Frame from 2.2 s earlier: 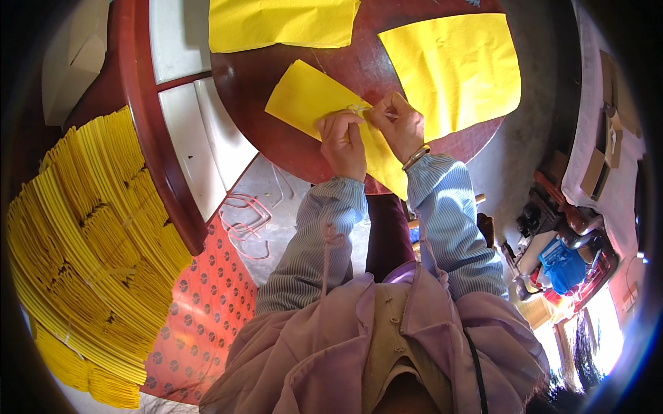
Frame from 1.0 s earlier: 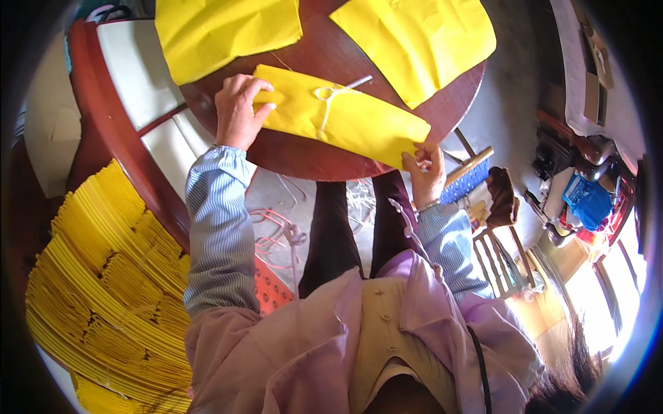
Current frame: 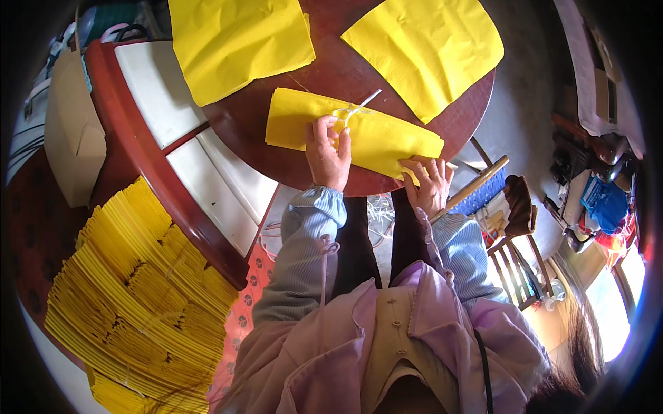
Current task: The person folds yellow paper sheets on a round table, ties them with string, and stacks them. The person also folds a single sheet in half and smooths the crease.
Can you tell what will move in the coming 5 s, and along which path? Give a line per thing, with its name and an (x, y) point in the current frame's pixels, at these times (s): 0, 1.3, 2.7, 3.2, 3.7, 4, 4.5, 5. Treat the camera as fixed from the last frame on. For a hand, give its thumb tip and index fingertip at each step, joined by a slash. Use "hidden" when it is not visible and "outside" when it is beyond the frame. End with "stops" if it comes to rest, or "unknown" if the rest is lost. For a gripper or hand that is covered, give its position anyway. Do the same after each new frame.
left hand: (347, 130)/(335, 118) (330, 131)/(325, 132) (352, 100)/(348, 104) (351, 102)/(342, 106) (349, 107)/(344, 105) (345, 108)/(337, 105) (336, 103)/(338, 98) (340, 106)/(340, 105)
right hand: (406, 173)/(405, 160) (364, 101)/(368, 101) (360, 102)/(355, 87) (360, 101)/(358, 99) (356, 116)/(358, 113) (359, 115)/(359, 115) (345, 101)/(343, 100) (343, 105)/(341, 103)

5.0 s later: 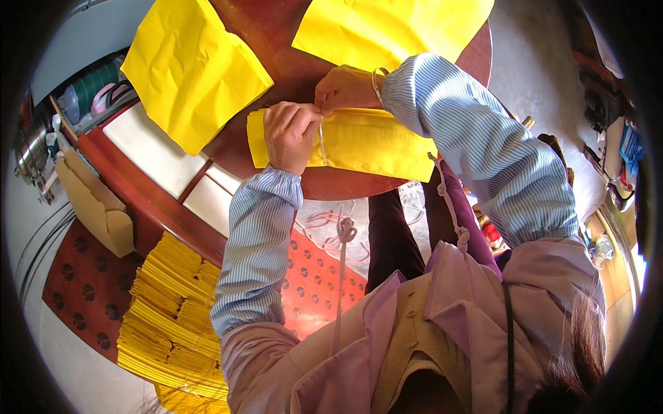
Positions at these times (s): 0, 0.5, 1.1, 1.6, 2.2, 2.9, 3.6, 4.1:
bundle of folded yellow paper: (340, 140) (332, 139) (346, 133) (346, 125) (340, 147) (339, 195) (336, 176) (273, 210)
white string: (321, 126) (325, 129) (325, 129) (325, 129) (351, 166) (329, 140) (275, 82) (176, 171)
left hand: (318, 118)/(315, 120) (260, 146)/(250, 126) (289, 124)/(275, 99) (341, 142)/(334, 141) (346, 181)/(312, 157) (315, 205)/(290, 176) (177, 248)/(233, 159) (280, 286)/(260, 208)
right hand: (322, 114)/(322, 110) (372, 164)/(352, 133) (389, 174)/(392, 134) (346, 122)/(347, 90) (356, 172)/(338, 116) (346, 193)/(308, 167) (351, 95)/(302, 93) (221, 155)/(230, 142)

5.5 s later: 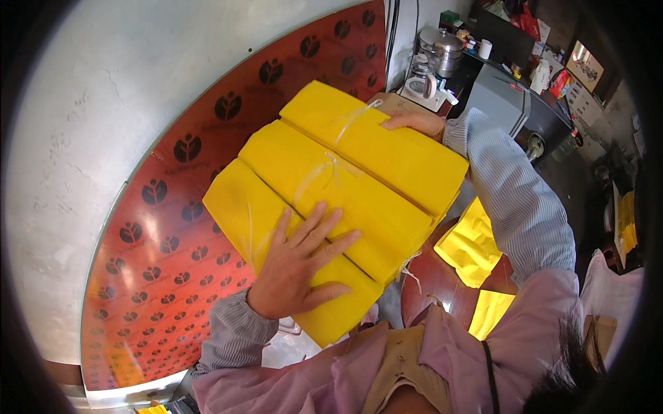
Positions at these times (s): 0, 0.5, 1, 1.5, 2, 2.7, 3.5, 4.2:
bundle of folded yellow paper: (373, 143) (382, 152) (381, 151) (381, 149) (357, 134) hidden hidden hidden
left hand: (350, 291)/(353, 234) (350, 124)/(340, 81) (339, 126)/(336, 96) (332, 124)/(333, 94) (333, 107)/(329, 77) (430, 343)/(434, 338) (424, 358)/(428, 352) (409, 388)/(414, 380)
right hand: (382, 124)/(368, 131) (369, 125)/(364, 118) (424, 195)/(417, 170) (416, 213)/(415, 187) (450, 318)/(453, 313) outside (435, 402)/(435, 403) (451, 407)/(464, 394)

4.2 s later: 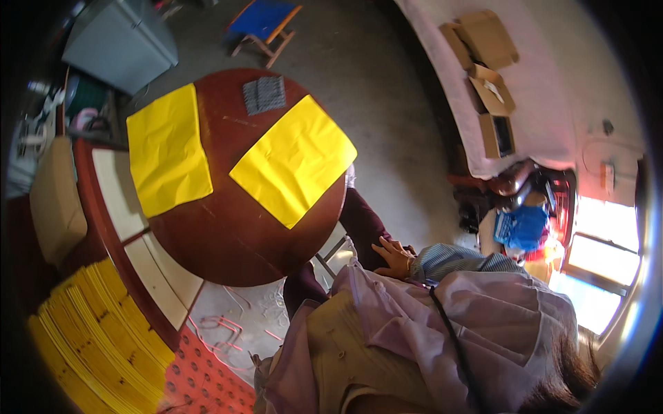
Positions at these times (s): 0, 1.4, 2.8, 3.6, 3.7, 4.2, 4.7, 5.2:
stack of flat yellow paper sheets: (295, 160) (295, 160) (286, 156) (276, 181) (276, 181) (276, 181) (276, 181) (285, 165)
left hand: (304, 317)/(300, 304) (308, 281)/(306, 276) (278, 221)/(279, 214) (231, 258)/(225, 253) (231, 260)/(222, 258) (234, 262)/(225, 260) (290, 206)/(284, 200) (297, 178)/(290, 172)
right hand: (374, 274)/(373, 244) (379, 171)/(374, 168) (335, 140)/(332, 133) (321, 136)/(318, 130) (285, 112)/(281, 105) (263, 89)/(257, 71) (341, 167)/(336, 162) (343, 183)/(336, 183)

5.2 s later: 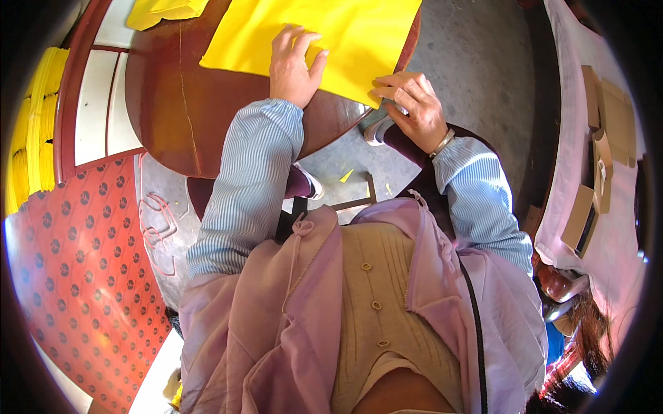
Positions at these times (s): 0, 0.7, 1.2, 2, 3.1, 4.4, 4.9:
stack of flat yellow paper sheets: (321, 36) (316, 40) (310, 30) stops
left hand: (325, 53)/(319, 37) (340, 93)/(351, 82) (344, 124)/(358, 116) (265, 205)/(261, 198) (265, 202)/(261, 197) (224, 149)/(221, 142) (327, 47)/(312, 17)
right hand: (391, 105)/(379, 91) (394, 107)/(380, 92) (429, 78)/(423, 64) (479, 130)/(482, 117) (464, 105)/(468, 96) (424, 29)/(426, 27) outside

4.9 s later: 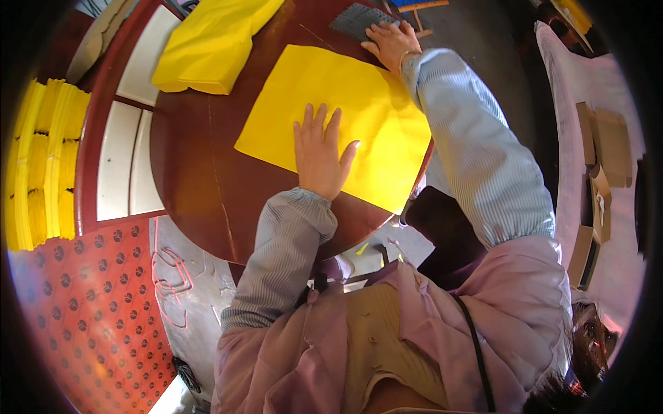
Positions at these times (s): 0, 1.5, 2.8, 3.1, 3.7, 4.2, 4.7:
stack of flat yellow paper sheets: (337, 122) (338, 142) (337, 136) (335, 134) (335, 142) stops
left hand: (353, 143)/(339, 112) (343, 195)/(357, 188) (368, 199)/(359, 185) (369, 202)/(366, 191) (370, 207)/(373, 195) (366, 191)/(359, 184) (359, 201)/(356, 192)
right hand: (372, 50)/(365, 34) (384, 209)/(382, 203) (386, 187)/(387, 182) (393, 142)/(392, 135) (375, 43)/(381, 24) (390, 215)/(383, 207) (385, 214)/(384, 207)

